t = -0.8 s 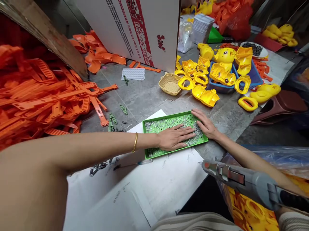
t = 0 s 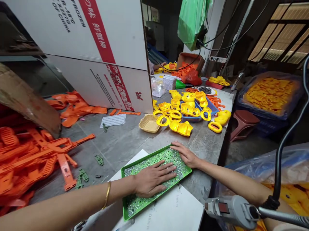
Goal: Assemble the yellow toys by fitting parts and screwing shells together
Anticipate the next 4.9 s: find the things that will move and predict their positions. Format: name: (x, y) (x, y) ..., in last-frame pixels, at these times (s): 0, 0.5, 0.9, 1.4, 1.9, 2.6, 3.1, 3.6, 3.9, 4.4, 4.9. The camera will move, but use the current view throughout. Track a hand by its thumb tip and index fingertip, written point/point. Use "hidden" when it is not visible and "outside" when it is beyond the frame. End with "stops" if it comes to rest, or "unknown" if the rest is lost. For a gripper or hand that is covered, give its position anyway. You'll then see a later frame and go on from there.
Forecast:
green perforated screw tray: (154, 180) (157, 179) (157, 179) (158, 179) (162, 171) (161, 173) (168, 174) (163, 168) (163, 171) stops
left hand: (169, 187)/(181, 172) (175, 182)/(185, 170) (173, 184)/(181, 167) (176, 177)/(183, 166) (183, 169)/(181, 152) (180, 168)/(178, 151) (178, 175)/(180, 159) (170, 186)/(176, 168) (181, 175)/(182, 158) (181, 171)/(183, 155) (173, 186)/(185, 179)

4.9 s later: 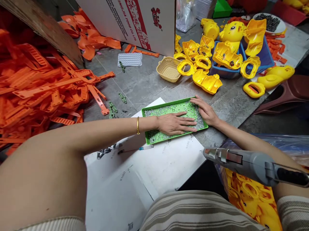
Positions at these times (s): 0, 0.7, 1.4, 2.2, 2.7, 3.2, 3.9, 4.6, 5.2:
green perforated screw tray: (174, 120) (174, 120) (175, 120) (177, 118) (176, 109) (174, 110) (174, 107) (176, 111) (176, 113)
left hand: (184, 134)/(196, 132) (189, 122)/(195, 110) (179, 127)/(183, 110) (149, 117)/(150, 109) (141, 110)/(142, 104) (140, 110)/(140, 104) (190, 114)/(198, 101) (169, 119)/(173, 120) (176, 112)/(178, 101)
right hand: (199, 108)/(189, 102) (199, 109)/(189, 101) (200, 109)/(190, 101) (200, 106)/(195, 99) (199, 92)/(191, 82) (196, 89)/(189, 79) (199, 90)/(192, 79) (201, 95)/(194, 88) (201, 98)/(195, 90)

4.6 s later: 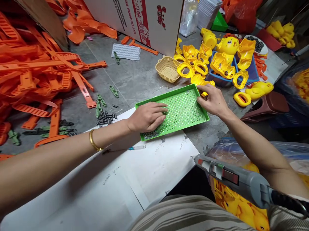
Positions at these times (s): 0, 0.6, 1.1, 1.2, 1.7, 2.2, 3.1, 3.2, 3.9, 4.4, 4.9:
green perforated screw tray: (173, 112) (173, 114) (174, 114) (176, 115) (180, 121) (194, 118) (194, 113) (193, 113) (194, 110) stops
gray electric screwdriver: (234, 178) (234, 178) (234, 178) (234, 178) (234, 178) (234, 178) (234, 178) (234, 178) (234, 178) (220, 129) (207, 108)
left hand: (167, 119)/(169, 120) (174, 112)/(175, 101) (181, 112)/(182, 102) (186, 116)/(190, 104) (169, 131)/(172, 115) (179, 128)/(183, 118) (176, 117)/(173, 113) (176, 118)/(175, 111) (198, 163)/(195, 144) (212, 148)/(204, 136) (219, 134)/(211, 123)
right hand: (199, 98)/(193, 91) (199, 101)/(193, 93) (201, 103)/(195, 93) (201, 103)/(196, 94) (205, 117)/(203, 105) (215, 121)/(217, 110) (211, 123)/(214, 115) (212, 124)/(216, 115) (227, 184)/(224, 178) (222, 158)/(217, 152) (214, 149)/(210, 146)

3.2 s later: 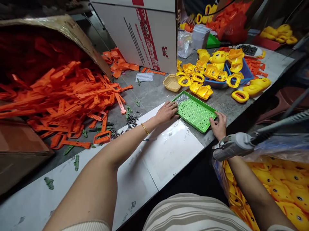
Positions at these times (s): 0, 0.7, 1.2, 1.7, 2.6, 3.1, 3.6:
gray electric screwdriver: (233, 146) (233, 146) (188, 108) (187, 99) (202, 114) stops
bunch of yellow duck shells: hidden hidden hidden hidden hidden (247, 170) (242, 175)
left hand: (180, 116)/(179, 111) (197, 147)/(194, 133) (204, 131)/(199, 125) (209, 120)/(204, 114) (220, 148)/(219, 144) (248, 155)/(244, 154) (237, 159)/(234, 156)
right hand: (211, 118)/(215, 112) (236, 177)/(233, 173) (224, 149)/(220, 144) (215, 141)/(211, 138) (276, 190)/(281, 189) (260, 167)/(259, 167) (254, 172)/(246, 171)

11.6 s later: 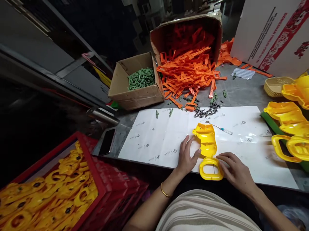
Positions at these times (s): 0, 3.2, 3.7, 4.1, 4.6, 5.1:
yellow duck shell half: (208, 149) (195, 126) stops
handful of small green plastic parts: hidden (141, 95) (140, 83) (139, 68) (173, 103) (177, 113)
left hand: (199, 151)/(194, 139) (142, 88)/(141, 93) unknown
right hand: (221, 162)/(216, 157) (131, 87)/(136, 91) unknown

